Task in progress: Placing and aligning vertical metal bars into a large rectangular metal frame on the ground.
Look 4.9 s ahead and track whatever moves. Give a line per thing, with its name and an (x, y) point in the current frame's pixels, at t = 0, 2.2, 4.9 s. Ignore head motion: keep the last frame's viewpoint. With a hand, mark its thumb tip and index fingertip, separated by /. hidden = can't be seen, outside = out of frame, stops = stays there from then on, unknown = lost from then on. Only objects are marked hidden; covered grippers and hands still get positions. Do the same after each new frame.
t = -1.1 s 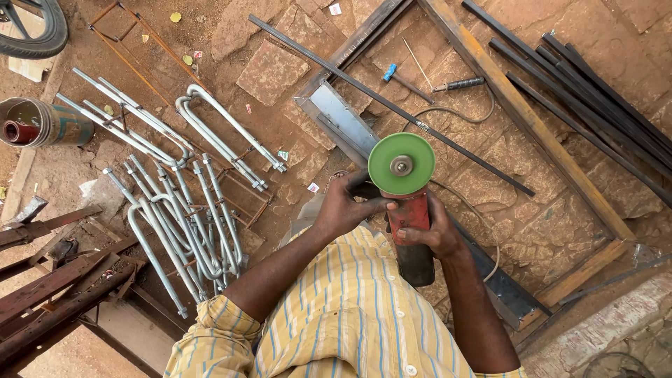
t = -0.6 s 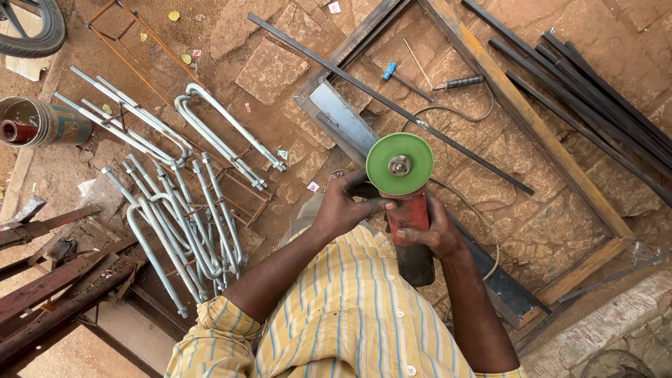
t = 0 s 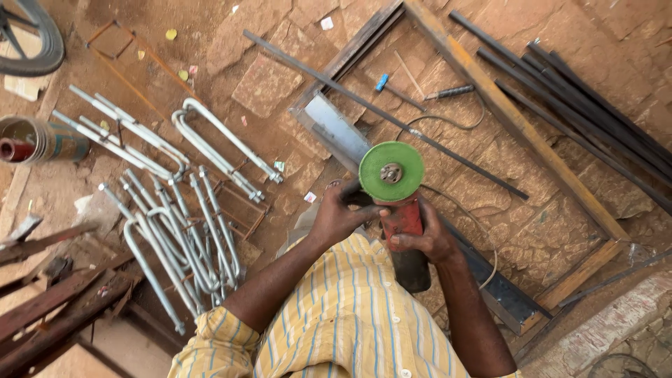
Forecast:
red angle grinder with green disc: (400, 215) (447, 290) outside
left hand: (384, 215)/(378, 189) (326, 103)/(315, 70) unknown
right hand: (396, 244)/(390, 197) (434, 304)/(448, 287) outside

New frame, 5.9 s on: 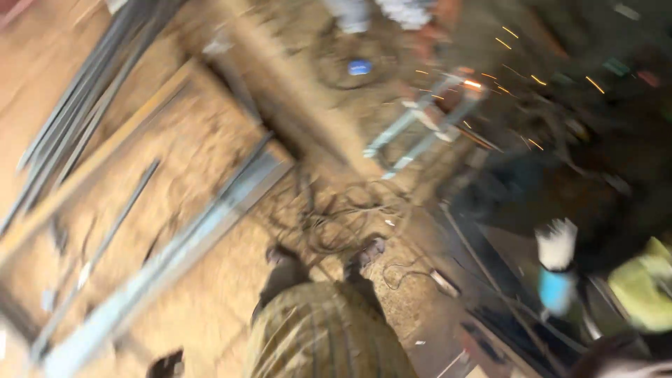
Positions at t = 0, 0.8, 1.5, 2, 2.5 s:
right hand: (615, 333)/(643, 340) (346, 179)/(346, 173) (201, 177)/(204, 172) (186, 269)/(189, 259) (121, 309)/(128, 299)

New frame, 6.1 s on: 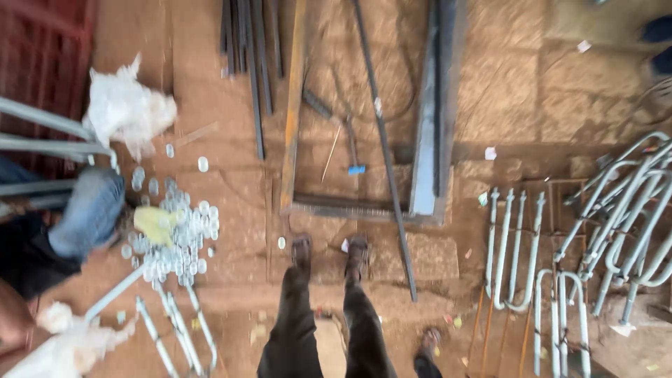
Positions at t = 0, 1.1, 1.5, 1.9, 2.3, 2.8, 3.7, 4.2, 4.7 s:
dark square metal bar with weld mark: (380, 121) (380, 121) (391, 115) (353, 123) (313, 132) (304, 132) (306, 124) (307, 110) (314, 114)
welding electrode holder with cable: (319, 107) (319, 107) (319, 107) (319, 107) (319, 107) (319, 107) (374, 82) hidden hidden
left hand: (78, 268)/(82, 257) (307, 168)/(293, 152) (306, 164)/(290, 150) (303, 163)/(286, 150) (305, 160)/(292, 150) (304, 173)/(294, 151) (304, 171)/(299, 153) stops

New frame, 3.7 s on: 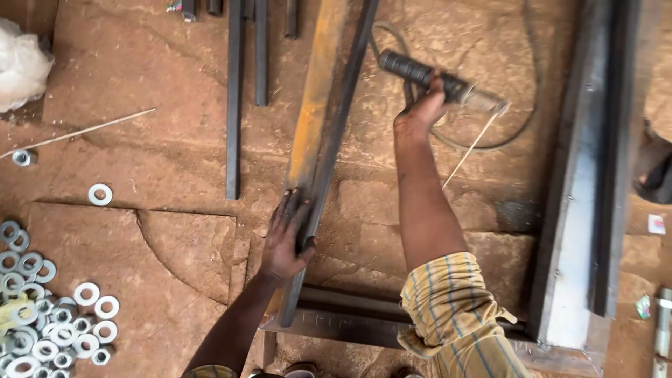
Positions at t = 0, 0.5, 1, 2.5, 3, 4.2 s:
dark square metal bar with weld mark: (338, 126) (341, 91) (352, 102) (353, 90) (353, 90) (327, 86)
welding electrode holder with cable: (439, 81) hidden hidden outside stops
large rectangular metal frame: (452, 152) (452, 152) (452, 152) (521, 190) (529, 204) (515, 314)
left hand: (312, 240)/(305, 198) (309, 235)/(303, 193) (315, 242)/(312, 195) (322, 328)/(328, 276) (313, 312)/(327, 275) (323, 275)/(298, 241)
right hand: (438, 72)/(448, 71) outside outside (446, 337)/(438, 296) (445, 332)/(436, 300) (434, 323)/(440, 282)

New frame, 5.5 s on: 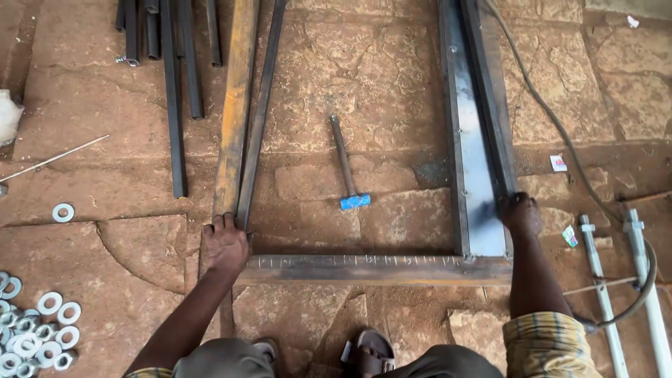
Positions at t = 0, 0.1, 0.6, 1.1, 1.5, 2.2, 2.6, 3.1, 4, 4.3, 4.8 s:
dark square metal bar with weld mark: (265, 89) (265, 85) (266, 67) (263, 54) (268, 42) (275, 29) (268, 59) (255, 148) (259, 159) (261, 158) (259, 149)
dark square metal bar: (488, 89) (487, 82) (484, 59) (420, 63) (409, 63) (414, 51) (404, 74) (414, 176) (426, 173) (419, 162) (419, 155)
left hand: (244, 228)/(237, 224) (239, 240)/(230, 247) (244, 230)/(234, 229) (243, 221)/(230, 218) (241, 230)/(234, 227) (248, 222)/(234, 209) (242, 211)/(228, 199) (238, 234)/(225, 235) (247, 248)/(231, 234) stops
right hand: (501, 196)/(520, 192) (498, 197)/(514, 199) (497, 164)/(483, 164) (407, 202)/(415, 192) (399, 222)/(404, 207) (405, 230)/(420, 215) (412, 249)/(414, 229) (415, 242)/(413, 230) (430, 252)/(436, 226) (433, 250)/(439, 224) (431, 253)/(436, 238)

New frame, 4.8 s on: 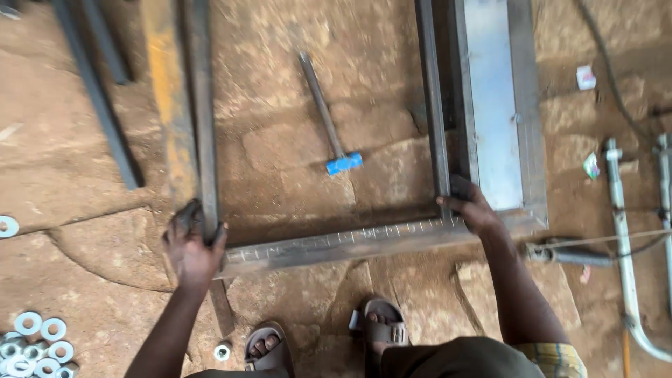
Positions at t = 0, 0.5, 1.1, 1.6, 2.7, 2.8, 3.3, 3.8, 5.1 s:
dark square metal bar with weld mark: (204, 100) (199, 27) outside outside (165, 28) stops
dark square metal bar: (434, 94) (434, 32) outside outside (442, 14) (442, 14) (442, 14) (442, 14) (456, 14)
large rectangular metal frame: (346, 110) (346, 110) (346, 110) (346, 110) (341, 25) (342, 23) (355, 39) stops
left hand: (226, 226)/(202, 209) (232, 219)/(209, 202) (230, 218)/(204, 197) (235, 223)/(201, 199) (284, 276)/(283, 226) (281, 274)/(284, 225) (290, 262)/(299, 202) (391, 287)/(392, 230) (387, 263)/(380, 220)
right hand: (440, 201)/(445, 181) (423, 180)/(448, 150) (424, 188)/(440, 165) (418, 196)/(458, 162) (406, 252)/(387, 218) (405, 257)/(387, 219) (385, 233)/(380, 189) (437, 114)/(463, 65) (418, 108)/(424, 120)

